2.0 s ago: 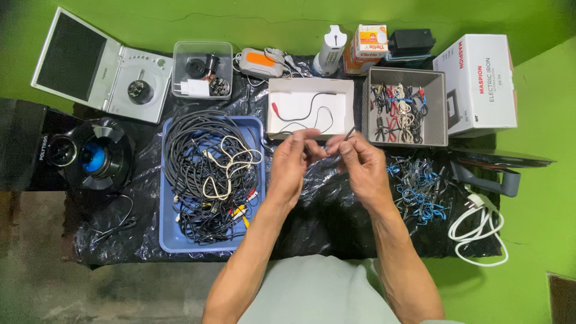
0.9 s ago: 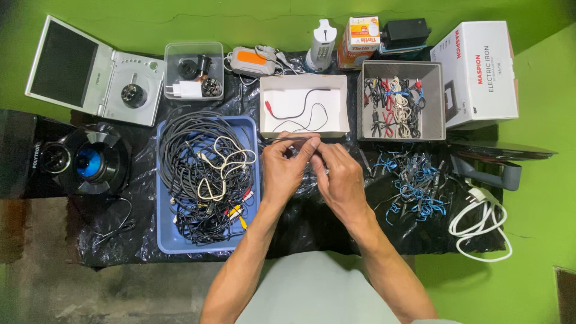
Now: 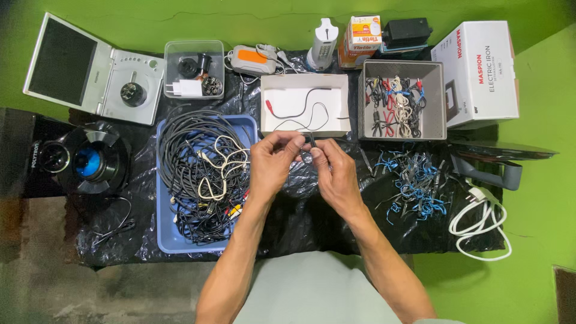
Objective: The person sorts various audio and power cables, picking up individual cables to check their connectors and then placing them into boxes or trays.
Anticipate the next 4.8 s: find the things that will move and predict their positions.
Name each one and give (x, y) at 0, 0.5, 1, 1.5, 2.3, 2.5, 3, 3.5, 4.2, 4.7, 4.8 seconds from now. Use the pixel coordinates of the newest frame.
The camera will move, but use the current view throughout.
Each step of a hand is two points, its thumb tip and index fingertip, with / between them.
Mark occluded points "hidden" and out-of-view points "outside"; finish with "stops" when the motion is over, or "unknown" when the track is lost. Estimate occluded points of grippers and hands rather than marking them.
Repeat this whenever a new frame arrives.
short black cable: (310, 141) (311, 142) (308, 158) (312, 156) (312, 151) (314, 150) (315, 154) (325, 157) (312, 157) stops
left hand: (302, 139)/(303, 135) (305, 140)/(306, 127) (305, 159)/(307, 154) (310, 164)/(311, 148) (306, 158)/(300, 158) (309, 156)/(301, 154) (321, 155)/(318, 148) (320, 171)/(323, 158) (306, 163)/(307, 158) (293, 150)/(296, 147) (292, 150)/(297, 146)
right hand: (314, 149)/(311, 148) (314, 151)/(306, 156) (307, 165)/(302, 171) (319, 153)/(314, 153) (323, 155)/(315, 140) (325, 144)/(325, 140) (321, 146)/(320, 134) (333, 136)/(323, 136) (327, 144)/(318, 148) (297, 164)/(304, 159) (303, 158)/(305, 155)

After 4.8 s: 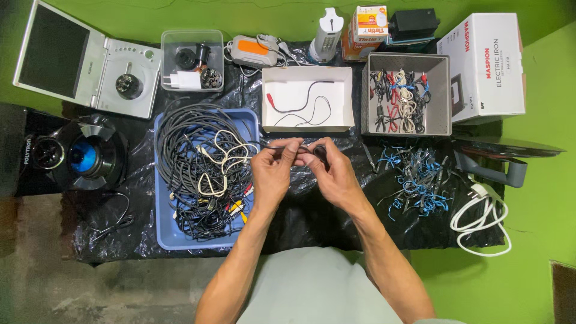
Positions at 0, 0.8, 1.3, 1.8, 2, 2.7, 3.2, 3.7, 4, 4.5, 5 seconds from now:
short black cable: (314, 152) (319, 157) (325, 154) (321, 155) (318, 154) (320, 159) (317, 151) (312, 149) (310, 152) (317, 157) (326, 163)
left hand: (294, 145)/(299, 141) (321, 170)/(319, 166) (318, 169)/(313, 167) (311, 166)/(309, 162) (312, 167)/(311, 163) (328, 170)/(317, 152) (311, 157)/(308, 145) (307, 151)/(305, 139) (306, 146)/(304, 137) (315, 163)/(314, 150) (320, 163)/(319, 155)
right hand: (306, 154)/(308, 150) (328, 138)/(320, 140) (323, 145)/(320, 145) (309, 152)/(316, 146) (314, 149)/(314, 149) (334, 145)/(322, 145) (318, 146)/(317, 141) (320, 150)/(314, 139) (311, 160)/(313, 139) (325, 160)/(323, 151) (331, 171)/(333, 157)

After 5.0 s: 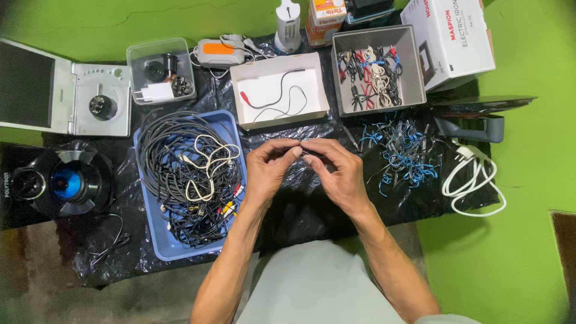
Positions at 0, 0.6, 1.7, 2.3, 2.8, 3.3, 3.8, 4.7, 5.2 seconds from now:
short black cable: (302, 151) (309, 157) (302, 143) (304, 140) (310, 143) (304, 139) (294, 131) stops
flat black tie strip: (349, 138) (349, 138) (348, 135) (351, 119) (303, 125) (302, 144) (296, 139) (289, 135) (296, 133)
left hand: (298, 152)/(296, 145) (307, 164)/(308, 148) (296, 146)/(295, 142) (298, 141)/(297, 136) (300, 145)/(298, 139) (296, 141)/(298, 135) (286, 135)/(288, 125) (285, 129)/(285, 122) (289, 144)/(292, 137)
right hand: (307, 158)/(307, 144) (317, 156)/(312, 148) (349, 143)/(358, 138) (347, 130)/(344, 128) (308, 138)/(308, 134) (307, 144)/(302, 136) (302, 147)/(305, 145) (298, 143)/(300, 139) (302, 131)/(306, 131)

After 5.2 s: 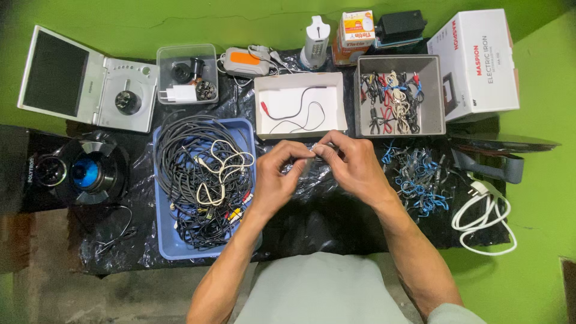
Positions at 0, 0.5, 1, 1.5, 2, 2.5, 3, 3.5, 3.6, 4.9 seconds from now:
short black cable: (313, 150) (317, 143) (318, 147) (326, 153) (321, 163) (317, 176) (305, 168) (305, 163) (305, 164) (281, 174)
flat black tie strip: (313, 150) (316, 147) (318, 156) (326, 166) (321, 190) (322, 197) (320, 181) (315, 161) (314, 162) hidden
left hand: (305, 161)/(309, 155) (309, 161)/(313, 152) (309, 160)/(314, 156) (300, 171)/(305, 166) (312, 174)/(321, 177) (315, 182)/(320, 177) (304, 167)/(302, 167) (306, 168)/(306, 163) (308, 168)/(308, 164) (288, 171)/(287, 167)
right hand: (319, 149)/(323, 149) (317, 136)/(320, 141) (323, 137)/(323, 143) (330, 146)/(334, 147) (317, 159)/(325, 157) (322, 171)/(322, 172) (302, 177)/(310, 172) (309, 167)/(312, 165) (308, 168)/(314, 165) (387, 142)/(395, 150)

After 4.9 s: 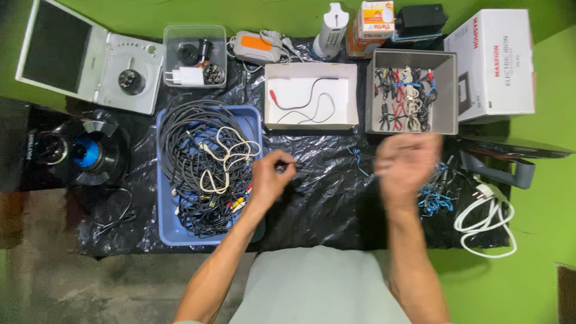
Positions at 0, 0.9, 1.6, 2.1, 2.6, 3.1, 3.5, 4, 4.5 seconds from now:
short black cable: (284, 167) (289, 157) (302, 158) (297, 160) (304, 154) (304, 146) (306, 143) (313, 143) (329, 142)
thin dark twist tie: (378, 171) (302, 158) (306, 155) (303, 155) (307, 152) (304, 150) (301, 147) (308, 147) (324, 145)
left hand: (292, 165)/(291, 161) (299, 149)/(295, 147) (304, 159)/(299, 153) (301, 156)/(295, 152) (300, 157)/(301, 147) (302, 152)/(297, 147) (288, 139)/(289, 138) (296, 141)/(296, 140) (309, 149)/(307, 144)
right hand: (399, 139)/(406, 148) (309, 167)/(307, 158) (312, 152)/(316, 146) (308, 158)/(308, 149) (312, 154)/(309, 155) (309, 151)/(310, 150) (311, 151)/(314, 153) (318, 152)/(323, 148) (332, 146)/(332, 141)

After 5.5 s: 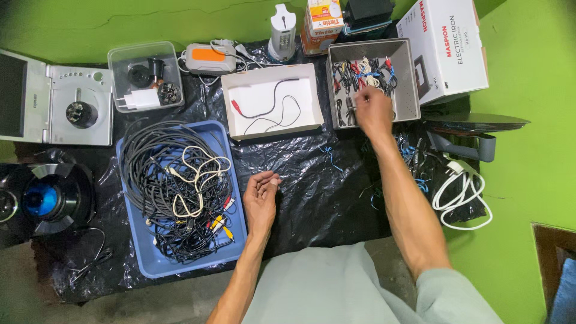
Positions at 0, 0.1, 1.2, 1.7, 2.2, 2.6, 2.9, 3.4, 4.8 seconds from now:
thin black cable with red plug: (282, 110) (282, 110) hidden (287, 108) (284, 81) (314, 91) (277, 157) (238, 150) (283, 189)
left hand: (274, 181)/(272, 174) (274, 181)/(273, 174) (260, 183)/(258, 176) (242, 184)/(240, 178) (251, 175)/(249, 168) (277, 159)/(296, 151) (251, 136)/(272, 127) (232, 139)/(253, 131) (288, 194)/(299, 205)
right hand: (357, 96)/(358, 97) (382, 95)/(383, 96) (324, 134)/(326, 133) (296, 97)/(304, 87) (300, 78)/(307, 74) (330, 100)/(338, 97) (327, 162)/(327, 158) (319, 167)/(315, 161) (283, 154)/(283, 154)

